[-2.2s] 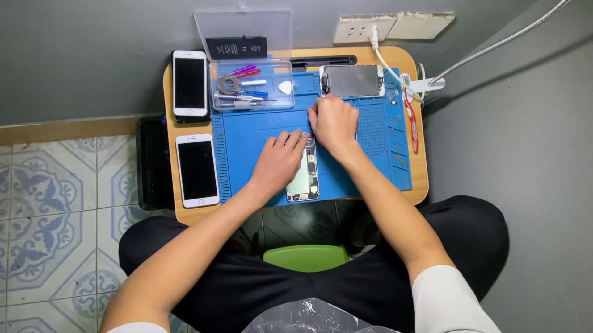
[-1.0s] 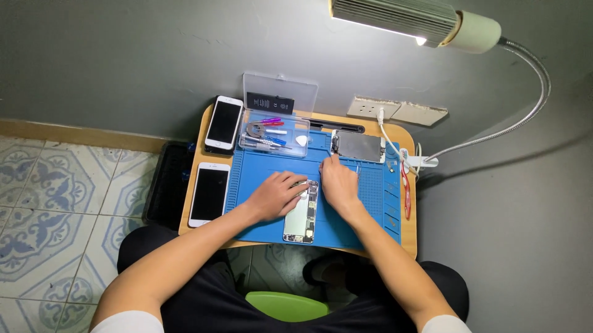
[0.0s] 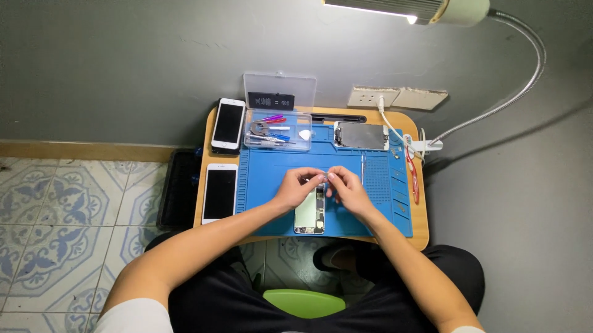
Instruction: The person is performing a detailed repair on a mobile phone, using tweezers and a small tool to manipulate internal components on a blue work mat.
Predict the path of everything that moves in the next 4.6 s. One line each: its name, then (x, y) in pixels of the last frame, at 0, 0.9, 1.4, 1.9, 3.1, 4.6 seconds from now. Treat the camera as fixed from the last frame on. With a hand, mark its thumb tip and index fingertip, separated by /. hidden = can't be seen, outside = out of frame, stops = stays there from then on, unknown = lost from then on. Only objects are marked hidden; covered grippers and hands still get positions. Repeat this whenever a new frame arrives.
left hand: (325, 176)/(327, 171) (321, 179)/(323, 175) (313, 196)/(308, 181) (317, 195)/(312, 177) (316, 194)/(317, 178) (318, 180)/(318, 177)
right hand: (331, 174)/(327, 177) (323, 177)/(320, 176) (329, 172)/(327, 171) (324, 177)/(322, 175) (324, 174)/(322, 172) (367, 169)/(360, 155)

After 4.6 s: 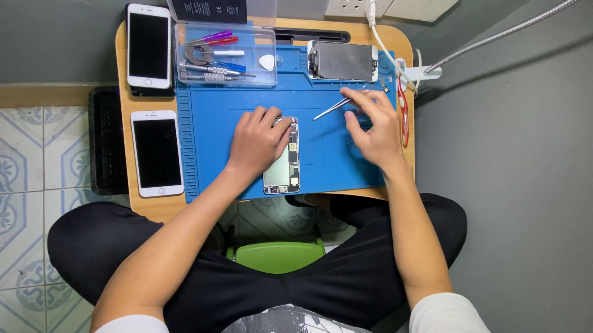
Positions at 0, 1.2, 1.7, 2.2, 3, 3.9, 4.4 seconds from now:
metal tweezers: (337, 105) (334, 100) (331, 101) (332, 104) (322, 152) stops
right hand: (351, 110)/(343, 92) (317, 96)/(316, 93) (315, 94)/(314, 93) (315, 97)/(313, 96) (299, 135)/(296, 139) stops

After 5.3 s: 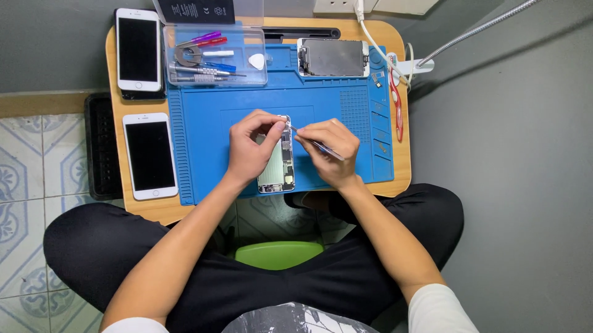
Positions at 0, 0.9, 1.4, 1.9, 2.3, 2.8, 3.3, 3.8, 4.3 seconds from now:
metal tweezers: (319, 145) (299, 150) (304, 132) stops
left hand: (283, 122)/(287, 119) (282, 127)/(283, 120) (285, 139)/(281, 120) stops
right hand: (298, 132)/(295, 137) (295, 129)/(295, 131) (299, 118)/(296, 122) stops

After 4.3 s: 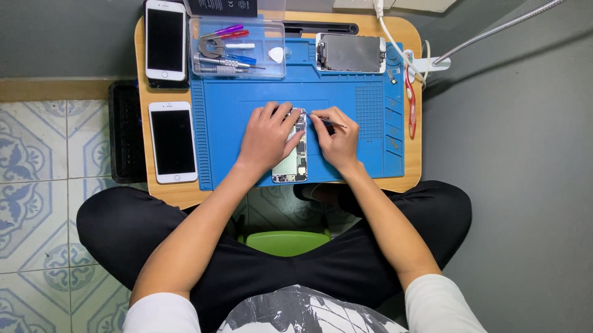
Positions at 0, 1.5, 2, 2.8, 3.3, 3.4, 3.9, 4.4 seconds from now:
metal tweezers: (328, 122) (335, 100) (333, 95) (329, 86) stops
small blue screwdriver: (238, 58) (238, 58) (238, 58) (244, 61) (285, 51) (323, 64) (332, 109) (321, 103)
right hand: (313, 113)/(311, 115) (329, 110)/(330, 89) (325, 107)/(325, 86) (258, 57)/(260, 55) (289, 54)/(288, 49) (316, 65)/(316, 61) (326, 103)/(328, 92) (317, 111)/(320, 93)

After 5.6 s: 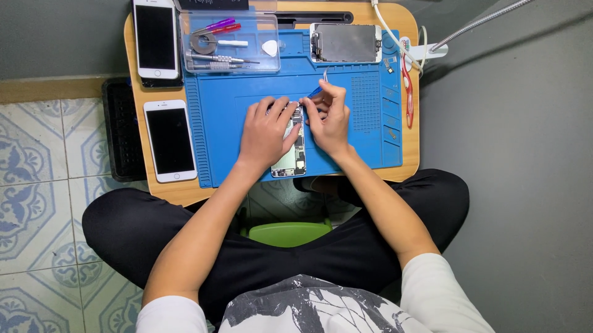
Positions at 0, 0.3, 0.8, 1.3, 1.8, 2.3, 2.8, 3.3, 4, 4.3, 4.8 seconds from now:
small blue screwdriver: (313, 93) (312, 94) (307, 96) (304, 98) (302, 97) (301, 98) (303, 98) stops
right hand: (308, 100)/(321, 82) (308, 100)/(320, 82) (301, 102)/(306, 88) (301, 96)/(301, 93) (301, 94)/(300, 93) (300, 94)/(295, 95) (302, 94)/(302, 96) (300, 95)/(298, 91) (303, 91)/(303, 91) (303, 94)/(302, 97) (300, 90)/(299, 91)

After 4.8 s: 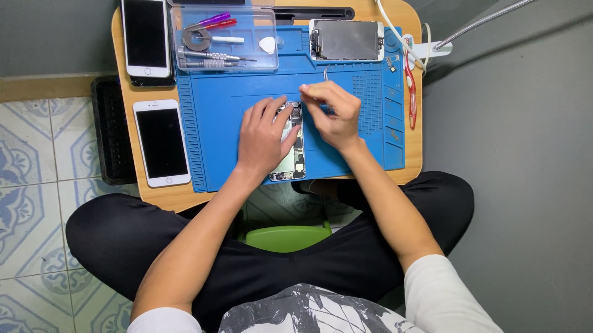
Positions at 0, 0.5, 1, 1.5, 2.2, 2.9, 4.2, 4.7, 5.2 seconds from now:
small blue screwdriver: (304, 95) (306, 99) (311, 93) (332, 83) (328, 94) (359, 82) (360, 84) (352, 88) (350, 90)
left hand: (298, 124)/(290, 108) (297, 124)/(292, 107) (297, 124)/(293, 107) (297, 124)/(294, 105) (302, 116)/(304, 113) (248, 61)/(243, 58) (178, 18)/(175, 26) (186, 27)/(170, 34) (176, 32)/(179, 35)
right hand: (300, 91)/(299, 92) (303, 94)/(305, 95) (309, 95)/(309, 82) (327, 86)/(343, 65) (320, 96)/(334, 73) (351, 82)/(369, 65) (351, 85)/(368, 68) (345, 90)/(361, 72) (342, 91)/(359, 72)

